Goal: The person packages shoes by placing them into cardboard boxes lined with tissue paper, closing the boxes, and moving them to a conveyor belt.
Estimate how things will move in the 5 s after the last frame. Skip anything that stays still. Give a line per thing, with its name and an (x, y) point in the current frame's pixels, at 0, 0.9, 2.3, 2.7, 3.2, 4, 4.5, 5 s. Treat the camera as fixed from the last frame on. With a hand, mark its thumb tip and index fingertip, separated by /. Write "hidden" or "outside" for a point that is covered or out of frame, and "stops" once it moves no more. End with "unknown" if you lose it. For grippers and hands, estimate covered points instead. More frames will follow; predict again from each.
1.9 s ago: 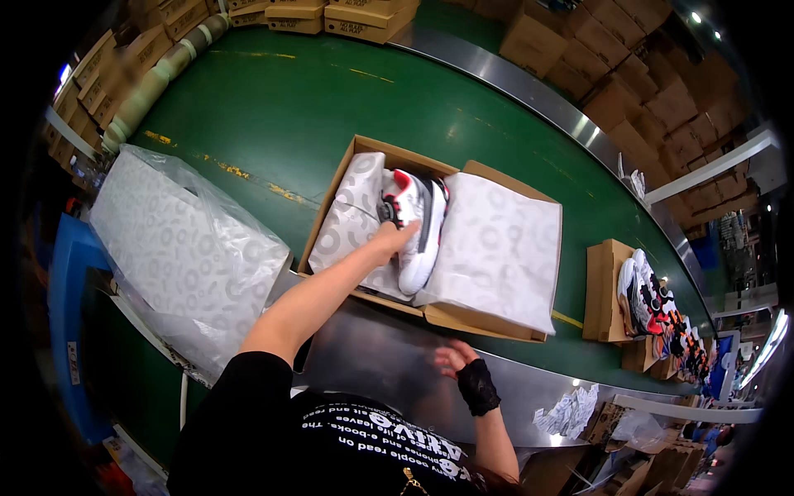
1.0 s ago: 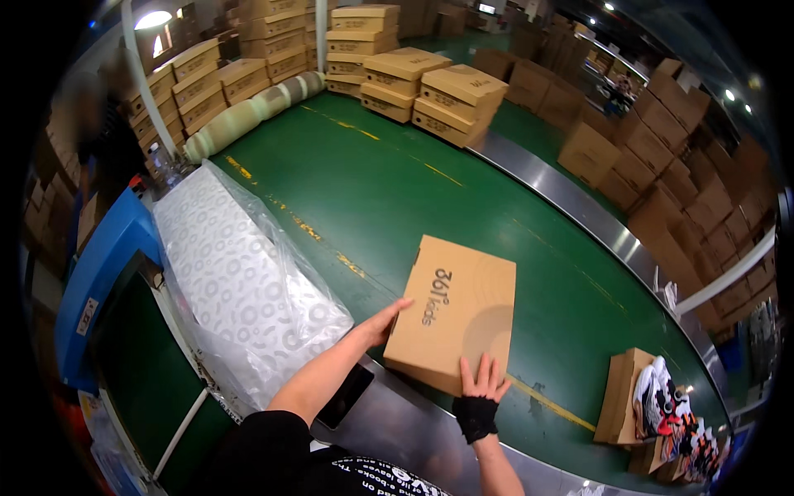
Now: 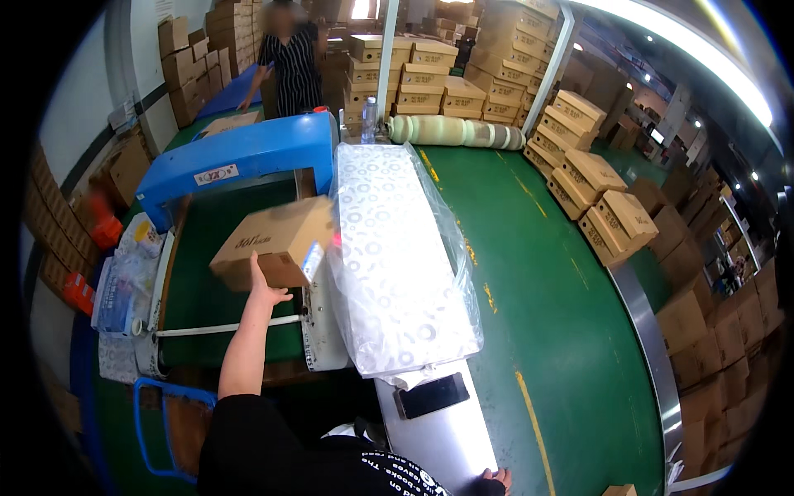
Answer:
brown cardboard shoe box: (619, 491) (619, 491) (619, 491) outside outside outside (569, 490) (570, 477)
small white desiccant packet: hidden hidden hidden hidden hidden outside (577, 463) (577, 463)
left hand: (263, 248)/(280, 265) (470, 457)/(479, 440) (545, 485)/(555, 469) outside/(513, 495) outside (521, 465)/(526, 459) (403, 311)/(400, 301) (441, 287)/(433, 291)
right hand: (487, 471)/(499, 471) outside outside outside outside outside (519, 470)/(529, 463) (505, 464)/(512, 459)

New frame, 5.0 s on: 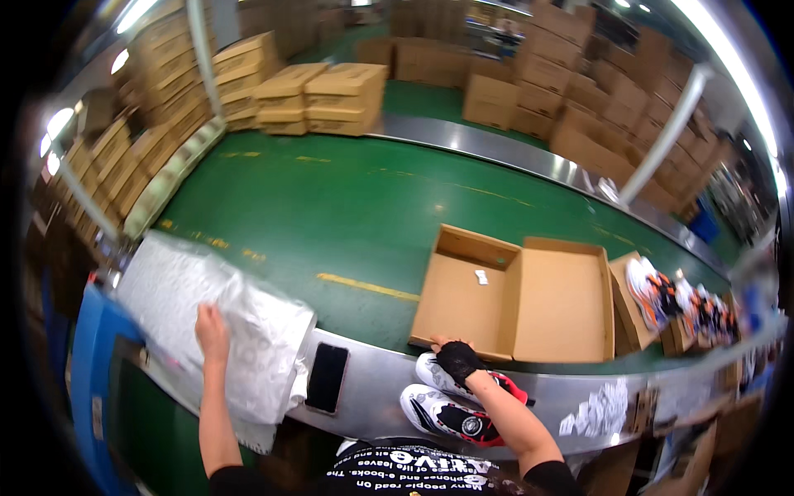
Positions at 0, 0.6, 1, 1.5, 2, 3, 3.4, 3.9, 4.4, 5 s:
brown cardboard shoe box: (502, 298) (440, 280) (440, 280) (440, 280) (440, 280) (440, 280) (440, 280) (440, 280) (463, 270) (411, 275)
white, black and red sneaker: (471, 378) (471, 378) (471, 378) (473, 383) (508, 285) hidden hidden hidden hidden hidden
white, black and red sneaker: (453, 417) (453, 417) (453, 417) (453, 417) (453, 417) (453, 417) (466, 375) (423, 266) (434, 273) hidden
white patterned tissue sheet: (211, 316) (423, 281) (515, 278) (517, 291) (479, 297) (475, 276) (476, 266) (476, 266) (476, 266) hidden
left hand: (218, 306)/(220, 314) (504, 303)/(498, 282) (421, 291)/(403, 274) (403, 291)/(399, 288) (364, 285)/(360, 285) (419, 327)/(415, 313) (450, 388)/(454, 346) (411, 258)/(415, 266) (429, 283)/(425, 286) (381, 281)/(385, 288)
right hand: (433, 351)/(436, 339) (573, 297)/(578, 285) (586, 316)/(591, 309) (488, 436)/(484, 424) (502, 332)/(497, 323) (546, 378)/(553, 370) (504, 379)/(491, 376) (479, 364)/(477, 337) (501, 322)/(503, 316) (458, 330)/(441, 303)

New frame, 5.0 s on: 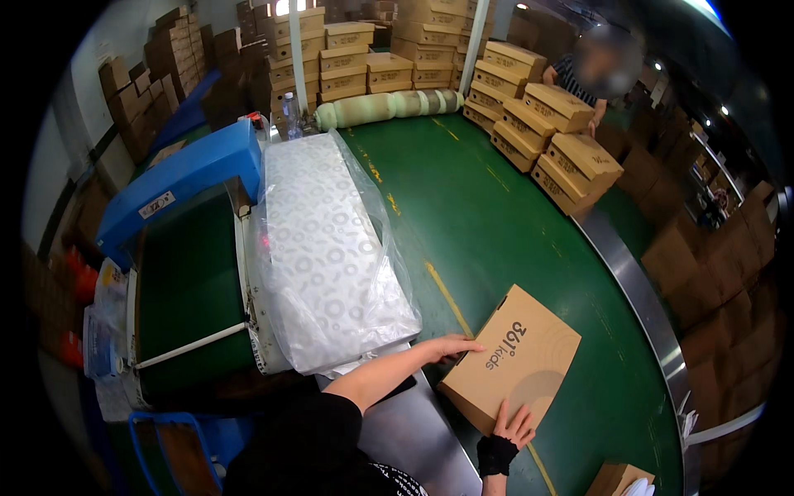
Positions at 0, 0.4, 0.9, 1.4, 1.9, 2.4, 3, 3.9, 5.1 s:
brown cardboard shoe box: (511, 362) (467, 350) (211, 272) (159, 258) hidden hidden hidden hidden hidden
brown cardboard shoe box: (618, 481) (618, 481) (618, 481) (618, 481) (618, 481) (618, 481) (618, 481) outside outside
white, orange and blue sneaker: outside outside outside outside outside outside outside (480, 480) (480, 480)
white, orange and blue sneaker: outside outside outside outside outside outside outside (429, 488) (429, 488)
left hand: (486, 346)/(482, 351) (425, 327)/(443, 338) (199, 297)/(224, 301) (385, 343)/(387, 336) (425, 457)/(437, 418) (415, 452)/(433, 412) (432, 448)/(442, 410) outside/(544, 489) outside
right hand: (498, 432)/(509, 402) (515, 425)/(534, 409) (476, 453)/(501, 437) (472, 468)/(495, 458) (453, 493)/(471, 485) outside outside outside (627, 495)/(645, 488)

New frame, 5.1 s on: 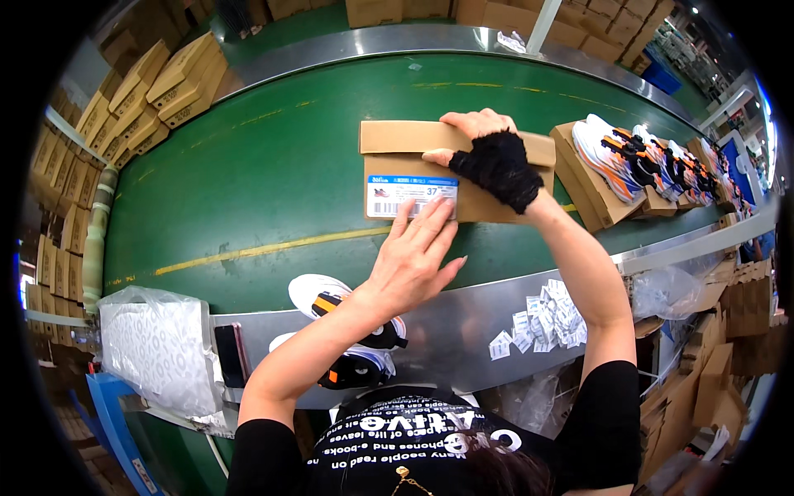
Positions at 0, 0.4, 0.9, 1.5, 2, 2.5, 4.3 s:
brown cardboard shoe box: (453, 171) (429, 168) (395, 193) (332, 200) (352, 165) (364, 189) (361, 211)
small white desiccant packet: hidden hidden hidden (505, 346) (492, 321) (299, 212) hidden
left hand: (456, 263)/(452, 228) (426, 243)/(432, 191) (370, 209)/(321, 202) (294, 180)/(252, 201) (303, 221)/(278, 222) (228, 296)/(223, 284) (239, 261)/(224, 233)
right hand: (432, 157)/(451, 123) (512, 159)/(530, 154) (590, 158)/(576, 161) (500, 360)/(511, 341) (484, 321)/(491, 318) (314, 295)/(321, 280) (550, 204)/(552, 201)

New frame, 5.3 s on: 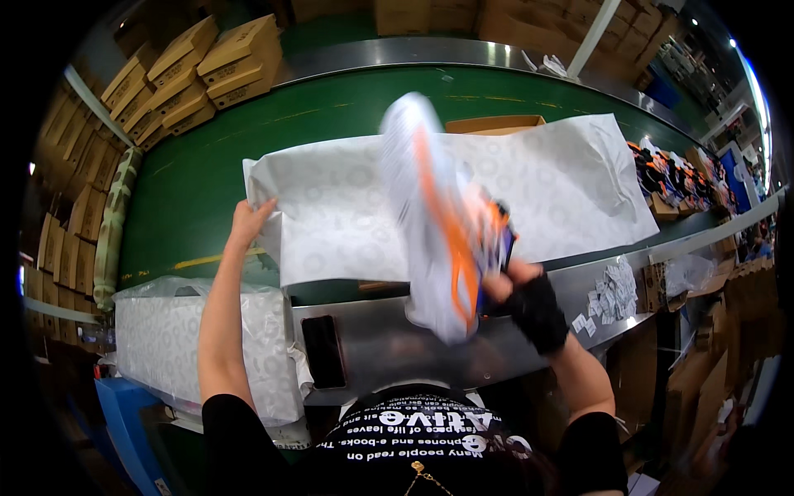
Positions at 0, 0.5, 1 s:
white, orange and blue sneaker: (451, 351) (451, 351) (475, 308)
white patterned tissue sheet: (453, 205) (442, 196) (437, 212)
left hand: (277, 198)/(273, 201) (337, 180)/(343, 177) (408, 255)/(396, 223)
right hand: (481, 281)/(488, 289) (399, 260)/(397, 243) (504, 319)/(515, 304)

